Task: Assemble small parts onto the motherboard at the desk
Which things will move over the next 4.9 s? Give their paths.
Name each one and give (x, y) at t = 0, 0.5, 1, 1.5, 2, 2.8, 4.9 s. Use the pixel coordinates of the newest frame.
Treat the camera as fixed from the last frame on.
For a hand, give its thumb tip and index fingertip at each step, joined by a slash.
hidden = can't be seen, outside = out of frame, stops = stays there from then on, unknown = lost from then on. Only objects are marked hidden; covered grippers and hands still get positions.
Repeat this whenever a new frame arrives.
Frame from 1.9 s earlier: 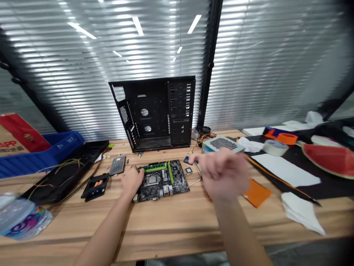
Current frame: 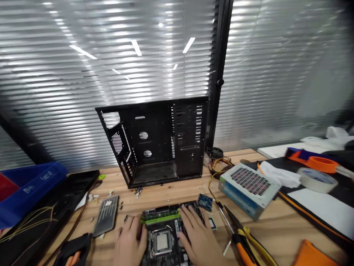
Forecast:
left hand: (141, 226)/(143, 217) (142, 224)/(143, 219) (144, 226)/(142, 219) (142, 225)/(143, 221) (141, 220)/(142, 219) (142, 221)/(143, 219) (143, 222)/(142, 225)

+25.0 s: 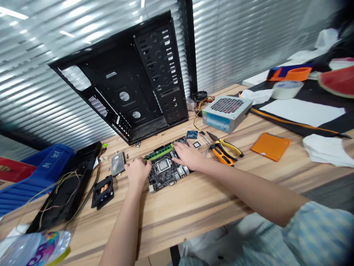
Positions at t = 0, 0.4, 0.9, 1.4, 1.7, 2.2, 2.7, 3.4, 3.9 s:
right hand: (173, 158)/(173, 146) (173, 158)/(172, 146) (173, 157)/(173, 146) (173, 157)/(172, 145) (173, 158)/(171, 146) (173, 158)/(171, 146) (173, 157)/(171, 147) (173, 143)/(175, 146) (174, 144)/(175, 146)

